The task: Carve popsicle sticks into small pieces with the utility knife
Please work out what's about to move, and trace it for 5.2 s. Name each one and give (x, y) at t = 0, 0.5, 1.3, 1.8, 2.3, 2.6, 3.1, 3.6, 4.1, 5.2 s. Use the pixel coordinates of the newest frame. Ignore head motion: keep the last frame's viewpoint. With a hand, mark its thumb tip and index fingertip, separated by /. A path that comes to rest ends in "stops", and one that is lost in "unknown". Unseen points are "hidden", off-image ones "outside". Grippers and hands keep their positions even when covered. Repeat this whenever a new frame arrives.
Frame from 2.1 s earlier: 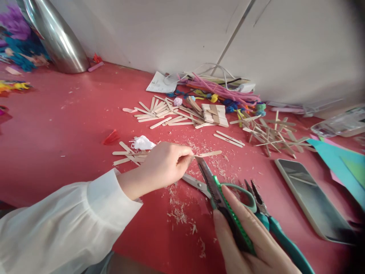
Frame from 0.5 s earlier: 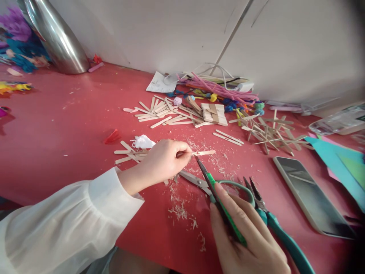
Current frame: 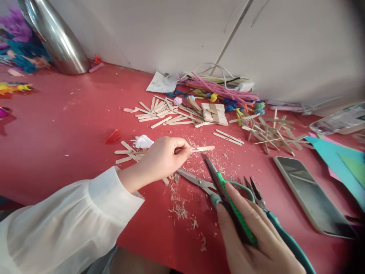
notched wooden popsicle stick: (197, 150) (204, 149) (206, 150) (206, 151) (204, 147) (205, 150) (203, 152) (203, 150) (200, 152) (206, 148)
left hand: (189, 151)/(185, 162) (194, 152)/(190, 163) (197, 154)/(191, 163) (196, 153)/(192, 164) (194, 150)/(189, 160) (195, 153)/(191, 163) (193, 153)/(190, 163) (193, 153)/(192, 163) (193, 151)/(191, 162) (197, 149)/(194, 159)
right hand: (223, 204)/(225, 185) (229, 205)/(240, 184) (233, 206)/(239, 186) (230, 206)/(237, 186) (234, 207)/(239, 190) (232, 207)/(238, 189) (227, 206)/(232, 188) (230, 205)/(234, 186) (227, 206)/(231, 184) (233, 207)/(242, 186)

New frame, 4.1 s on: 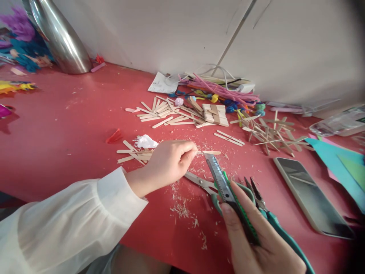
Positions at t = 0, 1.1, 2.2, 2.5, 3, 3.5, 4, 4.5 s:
green and black utility knife: (232, 199) (236, 201) (232, 199) (241, 199) (246, 200) (240, 199) (239, 199) (231, 202)
notched wooden popsicle stick: (201, 152) (208, 148) (210, 149) (208, 149) (210, 155) (214, 148) (216, 149) (206, 146)
left hand: (195, 151)/(192, 162) (199, 150)/(196, 159) (199, 153)/(198, 161) (197, 154)/(196, 160) (199, 153)/(202, 156) (199, 149)/(202, 146) (202, 156)/(202, 156) (199, 156)/(197, 160)
right hand: (228, 205)/(232, 184) (234, 206)/(243, 186) (229, 206)/(235, 186) (236, 204)/(238, 186) (240, 207)/(250, 192) (237, 206)/(238, 190) (235, 205)/(240, 188) (229, 210)/(232, 191)

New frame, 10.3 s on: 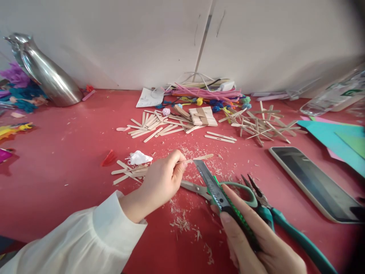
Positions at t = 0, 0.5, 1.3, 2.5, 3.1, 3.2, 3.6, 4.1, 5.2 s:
green and black utility knife: (227, 205) (226, 206) (230, 206) (235, 206) (233, 206) (233, 206) (226, 208) (245, 201) (246, 200)
notched wooden popsicle stick: (196, 159) (196, 159) (194, 156) (195, 155) (201, 162) (200, 162) (195, 159) (193, 158) (221, 134)
left hand: (185, 164)/(181, 171) (186, 163)/(183, 171) (186, 160)/(181, 169) (184, 156)/(185, 169) (187, 156)/(192, 178) (186, 157)/(192, 176) (186, 159)/(185, 172) (182, 156)/(179, 166) (168, 135)/(166, 138)
right hand: (227, 214)/(224, 188) (226, 214)/(222, 189) (228, 214)/(230, 187) (231, 215)/(236, 187) (230, 215)/(235, 188) (229, 215)/(233, 188) (224, 217)/(220, 192) (241, 214)/(252, 188) (243, 216)/(246, 187)

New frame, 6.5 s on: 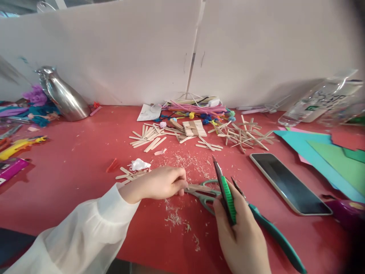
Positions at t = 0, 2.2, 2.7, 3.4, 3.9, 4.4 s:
green and black utility knife: (225, 192) hidden hidden (249, 233) (250, 235) (252, 235)
plain wooden popsicle stick: (197, 187) (191, 204) (188, 209) (188, 207) (182, 203) (184, 204)
left hand: (187, 183)/(180, 191) (200, 231)/(203, 191) (197, 221)/(195, 200) (194, 218)/(196, 194) (189, 213)/(180, 191) (186, 201)/(181, 200)

